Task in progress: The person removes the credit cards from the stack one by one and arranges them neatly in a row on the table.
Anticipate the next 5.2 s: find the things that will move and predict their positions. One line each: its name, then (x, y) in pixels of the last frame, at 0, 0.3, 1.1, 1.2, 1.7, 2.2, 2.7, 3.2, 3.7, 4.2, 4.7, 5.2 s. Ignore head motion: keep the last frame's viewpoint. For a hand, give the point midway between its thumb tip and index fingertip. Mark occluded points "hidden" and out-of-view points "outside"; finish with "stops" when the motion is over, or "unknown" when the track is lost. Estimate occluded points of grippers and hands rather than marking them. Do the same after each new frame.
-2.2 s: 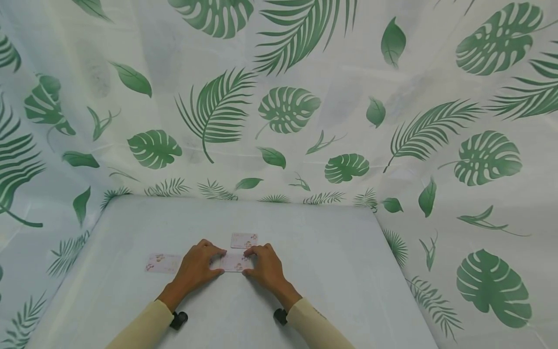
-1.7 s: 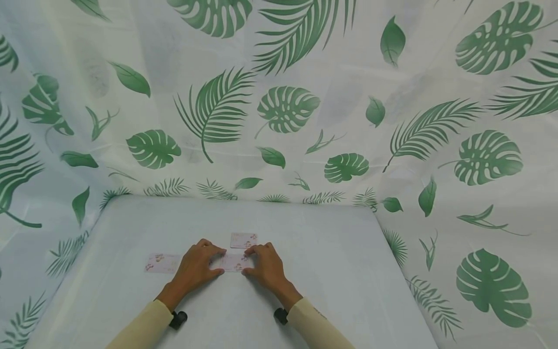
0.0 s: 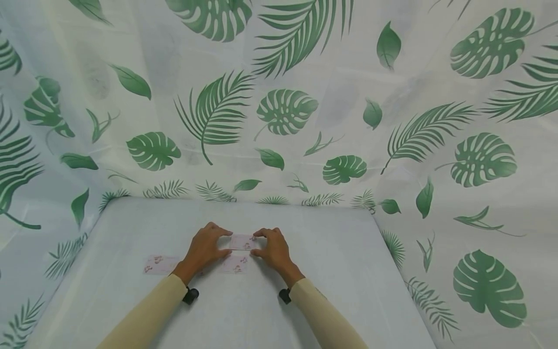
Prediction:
pink floral card: (242, 242) (242, 242) (243, 241) (243, 242) (243, 240) (244, 240) (247, 242) (250, 245) (254, 249) (258, 253) (262, 259) (263, 263)
left hand: (242, 241) (242, 240) (244, 240) (244, 239) (244, 238) (245, 238) (248, 240) (251, 243) (255, 247) (260, 251) (263, 256) (264, 261)
right hand: (263, 242) (262, 242) (262, 241) (262, 241) (262, 239) (262, 239) (266, 240) (269, 245) (274, 248) (278, 253) (280, 257) (282, 262)

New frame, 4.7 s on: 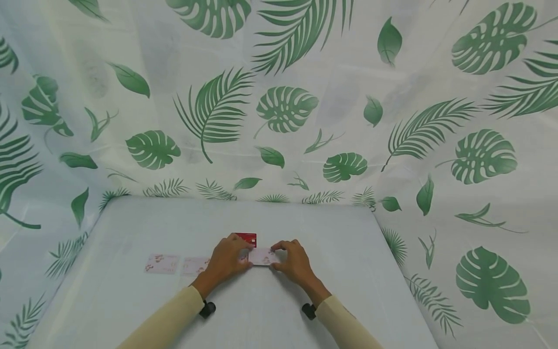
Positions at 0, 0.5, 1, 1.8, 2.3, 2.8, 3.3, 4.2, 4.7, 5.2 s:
left hand: (263, 254) (265, 259) (266, 261) (266, 260) (258, 252) (251, 247) (246, 241) stops
right hand: (280, 255) (283, 260) (284, 262) (283, 260) (279, 253) (272, 247) (268, 243) (264, 239) stops

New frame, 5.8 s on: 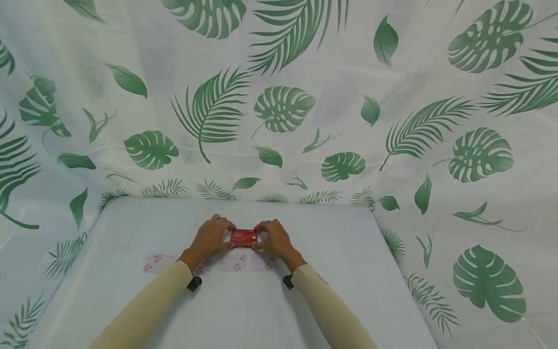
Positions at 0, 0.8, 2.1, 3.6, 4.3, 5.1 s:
red VIP card: (244, 238) (249, 238) (265, 246) (277, 250) (282, 252) (287, 256)
left hand: (245, 236) (251, 238) (264, 246) (276, 249) (281, 252) (287, 254)
right hand: (264, 236) (270, 237) (284, 245) (297, 249) (301, 251) (306, 254)

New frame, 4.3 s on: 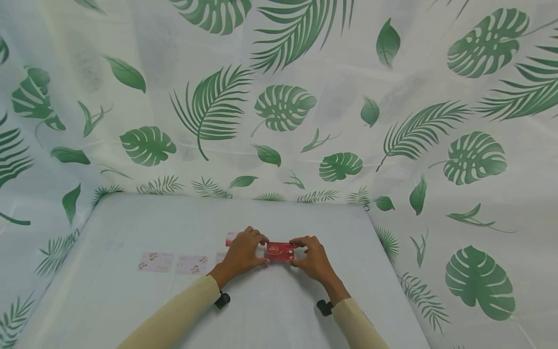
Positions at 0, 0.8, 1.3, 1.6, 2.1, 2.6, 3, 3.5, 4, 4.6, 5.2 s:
red VIP card: (280, 251) (285, 254) (287, 255) (289, 257) (291, 259) stops
left hand: (278, 251) (284, 253) (287, 255) (289, 256) (291, 257) (292, 258) (291, 259) (291, 258) (286, 255) (278, 251) (267, 247)
right hand: (298, 250) (304, 253) (306, 256) (308, 257) (310, 259) (311, 260) (311, 260) (309, 259) (303, 250) (292, 247) (283, 245)

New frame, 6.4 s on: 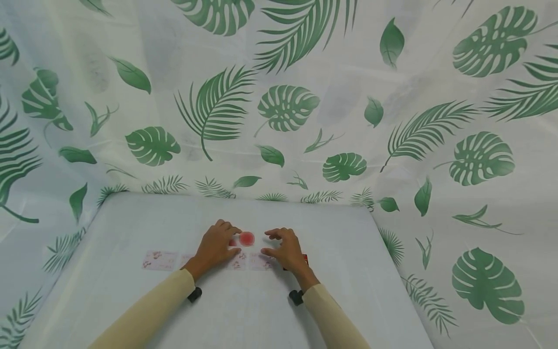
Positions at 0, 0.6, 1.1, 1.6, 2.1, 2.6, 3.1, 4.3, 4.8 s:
white card with red circle: (243, 238) (243, 238) (243, 238) (243, 237) (243, 236) (245, 236) (251, 238) (266, 242) (271, 243)
left hand: (251, 240) (244, 237) (242, 236) (242, 236) (242, 236) (247, 237) (252, 238) (266, 241) (272, 242)
right hand: (273, 241) (266, 238) (263, 237) (262, 237) (260, 236) (263, 236) (270, 238) (284, 242) (291, 243)

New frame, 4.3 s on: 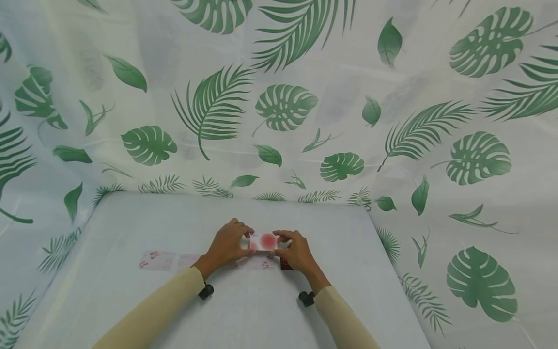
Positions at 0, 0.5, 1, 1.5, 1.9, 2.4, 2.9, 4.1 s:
white card with red circle: (263, 241) (269, 243) (275, 245) (278, 245) (282, 246) (284, 248) (287, 250) (293, 251)
left hand: (264, 241) (270, 241) (274, 243) (277, 244) (280, 245) (283, 245) (285, 247) (291, 248)
right hand: (282, 241) (288, 243) (294, 245) (296, 245) (300, 247) (303, 248) (305, 250) (310, 251)

